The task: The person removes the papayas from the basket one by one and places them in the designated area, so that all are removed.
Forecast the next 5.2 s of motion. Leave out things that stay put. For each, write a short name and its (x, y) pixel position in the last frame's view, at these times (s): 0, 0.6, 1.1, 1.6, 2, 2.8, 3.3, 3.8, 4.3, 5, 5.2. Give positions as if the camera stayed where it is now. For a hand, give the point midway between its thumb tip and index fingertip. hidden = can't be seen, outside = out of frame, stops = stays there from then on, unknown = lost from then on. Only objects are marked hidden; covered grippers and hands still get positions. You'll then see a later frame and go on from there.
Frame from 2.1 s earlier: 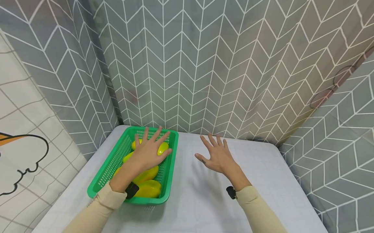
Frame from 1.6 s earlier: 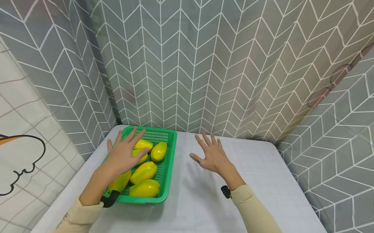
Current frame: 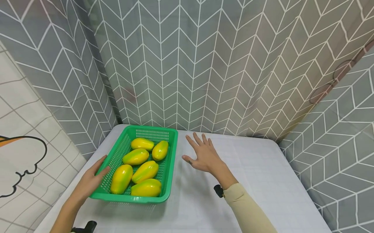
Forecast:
green plastic basket: (136, 164) (136, 164) (136, 164) (140, 164) (150, 165) (157, 164) stops
yellow-green papaya: (147, 188) (147, 188) (147, 188) (147, 188) (147, 188) (147, 188) (147, 188) (147, 188) (147, 188) (163, 186) (163, 186)
left hand: (104, 161) (102, 159) (106, 155) (111, 155) (120, 155) (127, 156) stops

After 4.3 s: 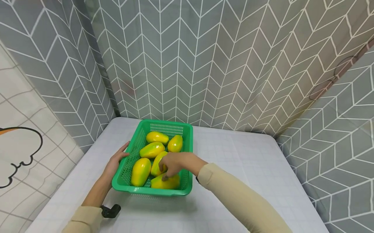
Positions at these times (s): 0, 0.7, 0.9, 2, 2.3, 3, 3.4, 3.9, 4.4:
yellow-green papaya: (165, 182) (166, 182) (165, 182) (166, 176) (170, 170) (179, 152) (183, 147) (193, 140) (201, 138)
right hand: (159, 179) (157, 184) (157, 185) (158, 177) (162, 169) (172, 150) (177, 144) (188, 137) (197, 135)

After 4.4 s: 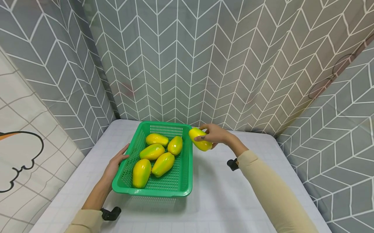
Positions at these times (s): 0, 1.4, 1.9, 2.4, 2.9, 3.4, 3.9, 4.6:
yellow-green papaya: (200, 139) (207, 148) (208, 151) (208, 153) stops
right hand: (196, 135) (206, 146) (206, 149) (206, 151) (205, 154) (205, 154) (207, 153) (209, 141)

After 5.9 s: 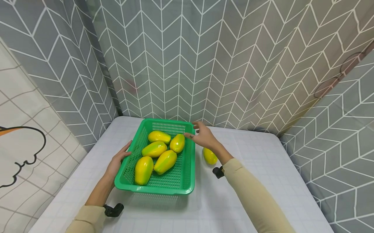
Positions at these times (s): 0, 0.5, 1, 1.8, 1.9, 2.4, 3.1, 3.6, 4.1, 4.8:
yellow-green papaya: (165, 162) (165, 162) (165, 162) (165, 162) (165, 162) (165, 162) (165, 162) (167, 165) (168, 169) (170, 170)
right hand: (187, 129) (176, 132) (167, 135) (166, 137) (165, 137) (161, 139) (157, 149) (158, 155) (158, 167) (159, 171)

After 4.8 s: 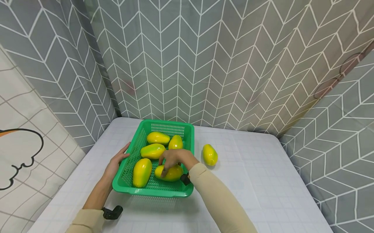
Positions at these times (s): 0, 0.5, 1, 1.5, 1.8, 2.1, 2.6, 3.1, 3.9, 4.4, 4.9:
yellow-green papaya: (169, 172) (168, 170) (168, 163) (173, 152) (176, 149) (180, 146) (191, 142) (212, 140) (225, 147) (226, 152) (225, 156)
right hand: (157, 173) (156, 170) (158, 158) (167, 144) (170, 141) (174, 138) (187, 133) (210, 132) (224, 141) (226, 147) (225, 150)

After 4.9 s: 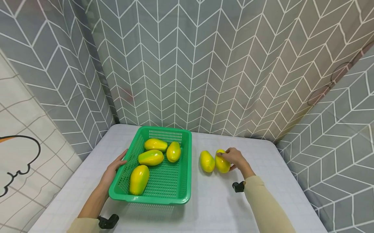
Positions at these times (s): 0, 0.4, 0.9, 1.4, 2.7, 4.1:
right hand: (222, 156) (222, 157) (222, 158) (221, 158) (225, 146) (193, 134)

